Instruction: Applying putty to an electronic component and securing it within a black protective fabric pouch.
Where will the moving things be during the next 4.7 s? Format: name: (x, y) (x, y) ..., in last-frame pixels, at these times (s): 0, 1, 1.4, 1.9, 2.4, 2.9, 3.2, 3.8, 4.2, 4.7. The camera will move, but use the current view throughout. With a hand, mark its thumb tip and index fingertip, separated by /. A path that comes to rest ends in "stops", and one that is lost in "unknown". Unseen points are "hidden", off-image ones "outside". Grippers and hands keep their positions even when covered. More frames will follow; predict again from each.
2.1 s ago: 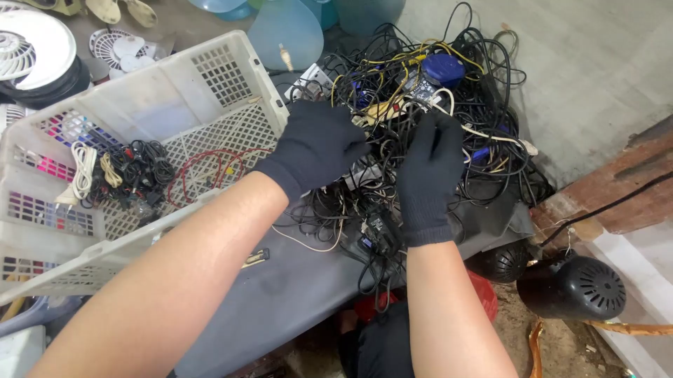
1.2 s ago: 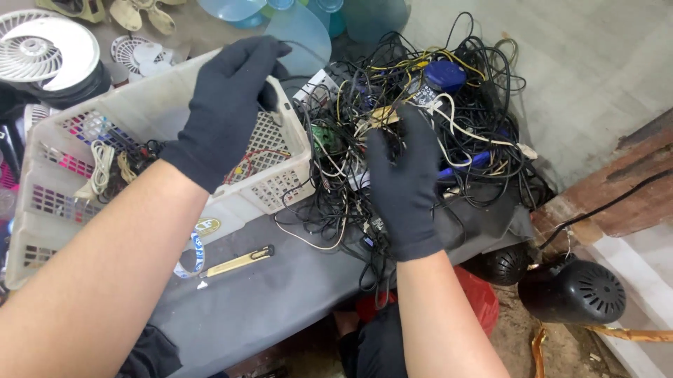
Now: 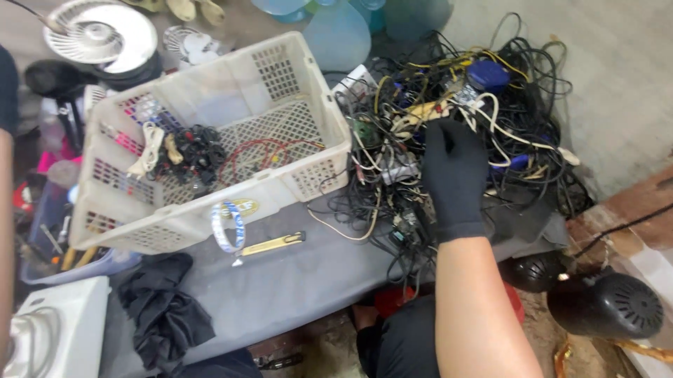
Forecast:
thin black cable with white plug: (32, 15) (179, 235) (126, 274) (126, 271) (138, 278) (134, 301) (141, 293) (108, 302) (115, 287) (123, 297)
left hand: outside/(167, 18) (152, 267)/(172, 275) (156, 271)/(152, 263) (135, 268)/(146, 247) (74, 266)/(107, 238) (107, 295)/(98, 265) (88, 317)/(103, 298) (53, 306)/(54, 283) (72, 301)/(89, 269) (143, 294)/(155, 296)
right hand: (429, 127)/(429, 128) (157, 278)/(161, 301) (119, 284)/(103, 268) (142, 285)/(150, 220) (150, 294)/(152, 303) (152, 286)/(157, 298) (156, 276)/(152, 289) (95, 339)/(102, 332) (124, 295)/(128, 312) (124, 325)/(119, 290)

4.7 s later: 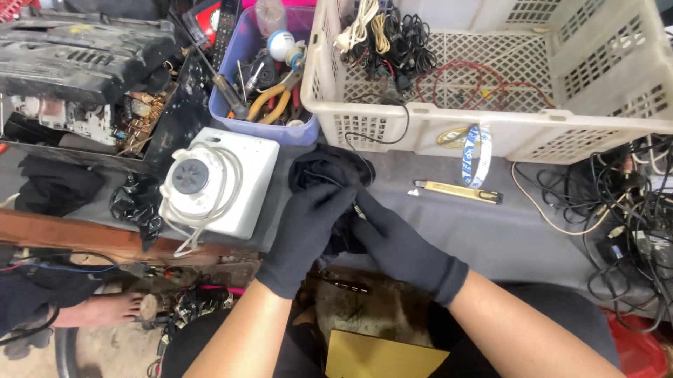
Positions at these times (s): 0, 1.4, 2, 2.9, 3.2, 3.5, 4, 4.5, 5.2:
thin black cable with white plug: (339, 184) (288, 151) (328, 146) (331, 153) (326, 163) (319, 168) (325, 206) (319, 181) (308, 161)
black fabric pouch: (334, 184) (358, 197) (393, 202) (397, 199) (394, 209) (385, 208) (390, 212) (377, 216) (379, 217)
left hand: (353, 189)/(352, 195) (305, 154)/(305, 152) (354, 151)/(356, 152) (377, 147)/(376, 145) (356, 149)/(356, 149) (354, 163)/(360, 167) (382, 176)/(386, 177) (362, 175)/(360, 202) (360, 174)/(365, 202)
right hand: (351, 217)/(343, 176) (397, 180)/(403, 151) (435, 169)/(424, 173) (389, 165)/(386, 160) (397, 156)/(385, 157) (394, 173)/(383, 188) (400, 161)/(394, 184) (382, 183)/(382, 204) (373, 187)/(374, 190)

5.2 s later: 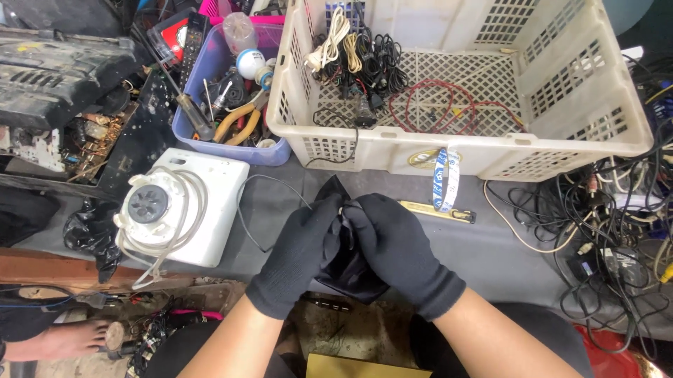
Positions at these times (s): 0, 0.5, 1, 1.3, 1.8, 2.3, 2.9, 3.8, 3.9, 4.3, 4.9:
thin black cable with white plug: (279, 181) (292, 227) (290, 237) (292, 276) (284, 196) (269, 215) (289, 278) (278, 271) (278, 271) (270, 209) (261, 213)
black fabric pouch: (345, 250) (358, 252) (353, 251) (360, 250) (358, 235) (345, 211) (350, 226) (344, 231) (345, 235) stops
left hand: (334, 194)/(340, 223) (352, 207)/(346, 205) (341, 199)/(345, 227) (353, 219)/(348, 204) (317, 185)/(327, 212) (322, 196)/(339, 187) (346, 217)/(342, 213) (333, 197)/(330, 205) (333, 193)/(332, 206) (332, 185)/(332, 200) (335, 196)/(336, 187)
right hand: (346, 209)/(349, 210) (354, 194)/(351, 211) (353, 204)/(351, 230) (339, 227)/(348, 212) (381, 178)/(366, 179) (365, 213)/(334, 183) (350, 190)/(351, 221) (340, 187)/(328, 202) (344, 194)/(328, 207) (340, 205)/(339, 208) (345, 187)/(343, 199)

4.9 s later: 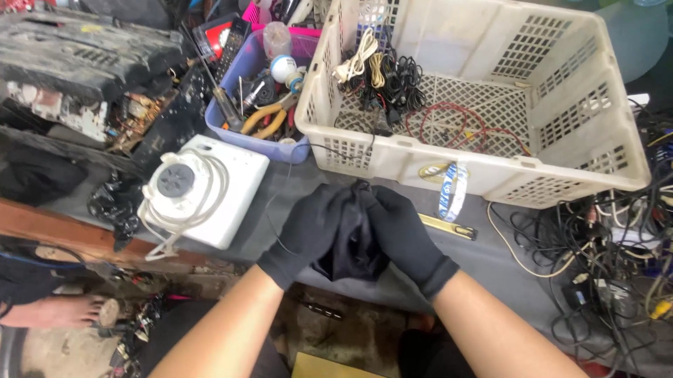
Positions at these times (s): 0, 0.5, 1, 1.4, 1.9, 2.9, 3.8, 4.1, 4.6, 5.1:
thin black cable with white plug: (276, 205) (335, 189) (272, 212) (272, 214) (260, 203) (313, 170) (254, 193) (288, 192) (286, 189) (292, 192)
black fabric pouch: (351, 236) (350, 242) (349, 241) (347, 250) (348, 248) (359, 225) (351, 223) (355, 224) (351, 231) (358, 231)
left hand: (347, 198)/(348, 190) (367, 175)/(366, 195) (333, 186)/(349, 181) (350, 199)/(341, 184) (345, 195)/(343, 185) (360, 156)/(366, 167) (317, 150)/(338, 153) (341, 155)/(350, 159) (351, 159)/(360, 174) (376, 178)/(373, 174)
right hand: (358, 189)/(353, 201) (359, 203)/(352, 202) (355, 203)/(353, 192) (354, 214)/(348, 205) (347, 210)/(344, 200) (365, 182)/(351, 196) (368, 178)/(360, 180) (369, 182)/(360, 186) (362, 198)/(352, 208) (368, 184)/(354, 185)

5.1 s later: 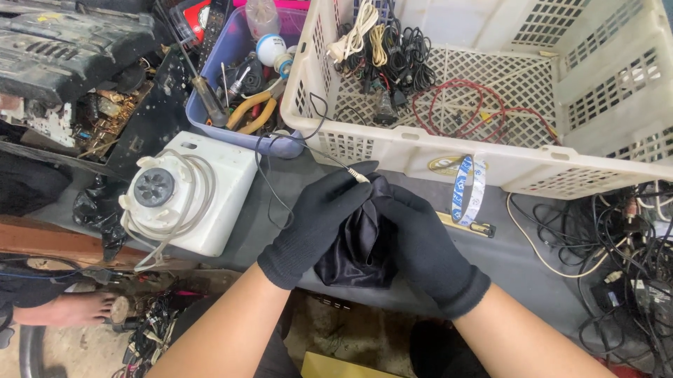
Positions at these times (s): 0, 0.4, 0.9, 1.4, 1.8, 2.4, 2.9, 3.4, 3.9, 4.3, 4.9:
thin black cable with white plug: (282, 200) (299, 136) (354, 220) (369, 241) (384, 229) (384, 233) (395, 226) (360, 188) (378, 188) (384, 214) (411, 172)
black fabric pouch: (360, 239) (362, 227) (354, 220) (352, 220) (350, 221) (357, 223) (358, 227) (354, 233) (365, 245) (367, 230) (371, 236)
left hand: (377, 181)/(375, 175) (344, 164)/(353, 161) (375, 225)/(368, 216) (371, 230)/(378, 219) (379, 267)/(386, 242) (380, 256)/(359, 267) (415, 306)/(361, 322) (302, 182)/(292, 170) (367, 208)/(367, 192) (371, 241)/(347, 256) (362, 220)/(367, 185)
right hand: (369, 187)/(354, 186) (382, 176)/(378, 170) (354, 197)/(356, 191) (362, 198)/(360, 224) (378, 179)/(376, 205) (378, 193)/(367, 190) (402, 181)/(384, 189) (388, 176)/(393, 176) (387, 187)/(387, 186) (394, 168)/(392, 170) (389, 189)/(384, 202)

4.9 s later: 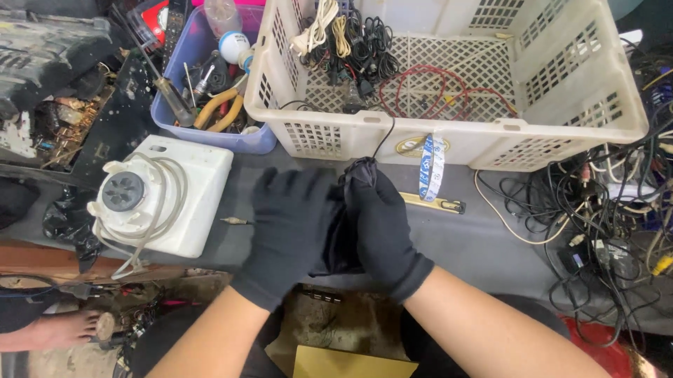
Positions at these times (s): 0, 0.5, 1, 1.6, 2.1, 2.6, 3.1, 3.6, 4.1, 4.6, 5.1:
thin black cable with white plug: (374, 155) (351, 199) (349, 191) (349, 180) (356, 216) (323, 154) (349, 176) (341, 182) (351, 210) (348, 210) (345, 210)
black fabric pouch: (342, 220) (330, 208) (334, 223) (341, 223) (335, 209) (334, 223) (342, 229) (338, 224) (330, 210) (335, 210) (336, 212)
left hand: (333, 207)/(335, 172) (360, 237)/(330, 255) (295, 196)/(269, 229) (342, 197)/(330, 186) (362, 247)/(322, 274) (289, 188)/(263, 224) (337, 196)/(335, 164) (339, 197)/(349, 201) (367, 284)/(341, 296) (344, 229)/(313, 259) (317, 254)/(337, 238)
right hand: (355, 173)/(351, 187) (358, 172)/(345, 179) (374, 162)/(359, 164) (364, 184)/(350, 186) (371, 166)/(358, 171) (368, 185)/(368, 189) (344, 207)/(350, 211) (328, 205)/(339, 208) (376, 159)/(361, 159) (371, 167)/(366, 151) (368, 160)/(368, 147)

